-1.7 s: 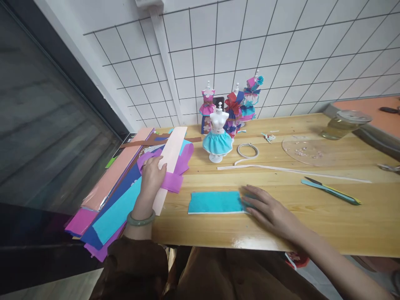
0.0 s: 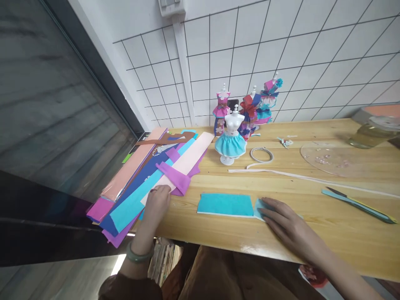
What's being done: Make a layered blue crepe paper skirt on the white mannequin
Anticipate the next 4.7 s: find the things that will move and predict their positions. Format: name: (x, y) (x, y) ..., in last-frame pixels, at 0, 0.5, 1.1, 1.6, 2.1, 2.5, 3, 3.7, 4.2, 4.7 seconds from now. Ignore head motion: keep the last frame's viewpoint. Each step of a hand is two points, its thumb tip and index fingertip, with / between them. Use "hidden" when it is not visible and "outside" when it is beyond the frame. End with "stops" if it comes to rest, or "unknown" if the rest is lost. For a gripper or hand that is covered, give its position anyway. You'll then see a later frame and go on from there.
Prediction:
light blue crepe paper piece: (276, 213) (276, 215) (276, 214) (274, 209) (272, 205) (271, 202) (269, 202) stops
left hand: (167, 190)/(170, 192) (182, 190)/(182, 193) (223, 201)/(223, 205) (228, 195)/(232, 193) (244, 209)/(244, 201) (245, 209)/(245, 202) (243, 209)/(245, 202) (243, 208)/(248, 204) (243, 208)/(248, 204) (241, 208)/(243, 198)
right hand: (268, 222)/(260, 211) (270, 218)/(260, 209) (276, 209)/(271, 206) (272, 202)/(263, 190) (268, 195)/(260, 186) (263, 194)/(254, 184) (258, 194)/(251, 189) (255, 193)/(249, 186) (262, 180)/(255, 177) unknown

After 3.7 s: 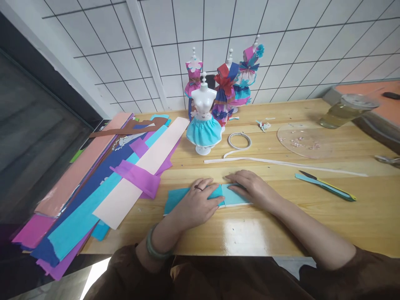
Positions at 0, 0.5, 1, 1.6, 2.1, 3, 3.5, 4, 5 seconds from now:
turquoise crepe paper piece with white edge: (194, 200) (193, 199) (193, 199) (193, 199) (194, 199) (184, 196) (169, 195) (192, 195) (194, 207)
light blue crepe paper piece: (242, 195) (244, 194) (244, 194) (244, 194) (244, 194) (228, 187) (213, 177) (223, 178) (217, 174)
roll of white double-sided tape: (239, 141) (239, 141) (239, 140) (239, 140) (250, 165) (265, 219) (228, 194) (234, 197) (242, 216)
left hand: (218, 207)/(224, 200) (218, 207)/(224, 200) (216, 207)/(219, 194) (215, 205)/(218, 191) (212, 200)/(209, 183) (196, 175)/(199, 174) (184, 173)/(185, 173) (205, 173)/(207, 175) (209, 180)/(208, 187)
right hand: (231, 187)/(225, 179) (238, 172)/(231, 169) unknown

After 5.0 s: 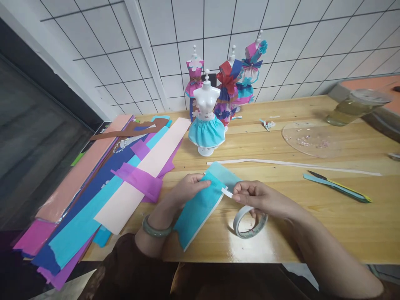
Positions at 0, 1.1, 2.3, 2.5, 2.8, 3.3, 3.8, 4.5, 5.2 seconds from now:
turquoise crepe paper piece with white edge: (198, 211) (201, 218) (200, 219) (199, 218) (198, 215) (196, 213) stops
roll of white double-sided tape: (250, 221) (237, 216) (237, 216) (237, 217) (238, 217) (236, 214) (236, 216) stops
left hand: (213, 183)/(212, 189) (221, 185)/(220, 192) (219, 181)/(219, 191) (215, 179)/(211, 190) (212, 178)/(207, 190) (209, 175)/(211, 186) stops
right hand: (233, 198)/(237, 201) (224, 186)/(228, 191) (223, 188)/(227, 194) (223, 188)/(224, 190) (223, 189)/(222, 181) (224, 187)/(219, 183) (222, 190)/(220, 198) (221, 190)/(226, 198) (221, 190)/(224, 198)

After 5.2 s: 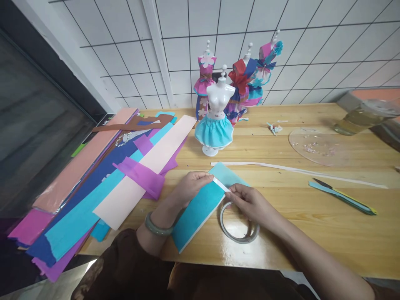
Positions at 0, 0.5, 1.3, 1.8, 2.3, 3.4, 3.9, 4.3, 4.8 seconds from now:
turquoise crepe paper piece with white edge: (198, 213) (198, 212) (198, 214) (198, 211) (197, 208) (220, 216) (212, 224) (201, 207) (199, 217)
roll of white double-sided tape: (239, 221) (241, 220) (242, 225) (241, 227) (240, 224) (245, 214) (241, 212) (244, 227) (248, 229)
left hand: (216, 177)/(216, 187) (216, 176)/(216, 186) (214, 178)/(212, 189) (211, 178)/(212, 184) (212, 177)/(215, 181) (239, 216)/(238, 219) (227, 201)/(230, 206) (215, 177)/(213, 179) (222, 188)/(222, 190)
right hand: (226, 192)/(228, 200) (226, 191)/(226, 200) (225, 194)/(231, 203) (225, 196)/(231, 204) (225, 194)/(226, 200) (235, 187)/(227, 181) (235, 191)/(227, 184) (232, 197)/(228, 205) (229, 196)/(232, 209)

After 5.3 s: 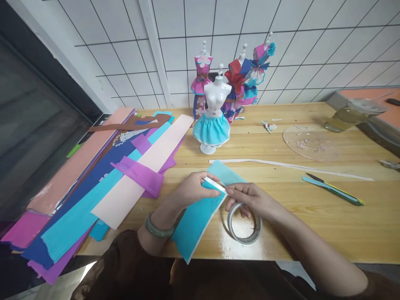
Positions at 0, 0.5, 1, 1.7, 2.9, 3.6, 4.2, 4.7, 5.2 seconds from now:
turquoise crepe paper piece with white edge: (198, 218) (198, 216) (198, 214) (198, 212) (197, 214) (200, 217) (202, 217) (203, 211) (201, 215)
roll of white double-sided tape: (244, 223) (244, 221) (242, 219) (240, 218) (239, 214) (239, 218) (237, 221) (238, 213) (236, 211)
left hand: (221, 194)/(220, 182) (221, 193)/(219, 178) (219, 191)/(218, 171) (218, 191)/(216, 159) (217, 186)/(215, 160) (212, 185)/(221, 163) (210, 184)/(219, 162) (216, 180)/(217, 183) (216, 183)/(218, 190)
right hand: (227, 190)/(227, 201) (227, 189)/(230, 198) (226, 189)/(227, 194) (225, 189)/(225, 191) (227, 187)/(225, 184) (226, 192)/(226, 198) (226, 196)/(226, 202) (231, 188)/(232, 195) (234, 189)/(233, 196)

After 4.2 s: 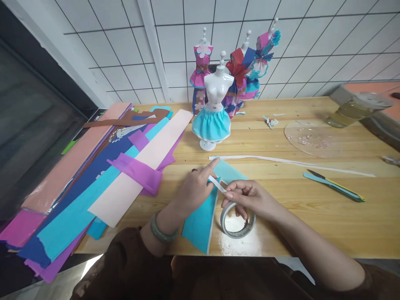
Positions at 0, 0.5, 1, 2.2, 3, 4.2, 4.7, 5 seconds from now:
turquoise crepe paper piece with white edge: (201, 215) (202, 209) (200, 212) (201, 211) (202, 212) (204, 210) (216, 222) (216, 223)
roll of white double-sided tape: (238, 219) (239, 211) (236, 209) (241, 197) (236, 212) (240, 211) (240, 204) (242, 205)
left hand: (210, 182)/(219, 158) (216, 178)/(217, 180) (216, 181)/(218, 187) (222, 185)/(225, 185) (218, 177)/(222, 174) (213, 170)/(211, 179) (221, 190)/(214, 165) (216, 190)/(219, 171)
right hand: (226, 194)/(226, 199) (232, 186)/(232, 193) (235, 187)/(233, 193) (248, 174)/(249, 183) (236, 198)/(239, 204) (231, 186)/(232, 194) (233, 179)/(232, 184) (234, 180)/(232, 183)

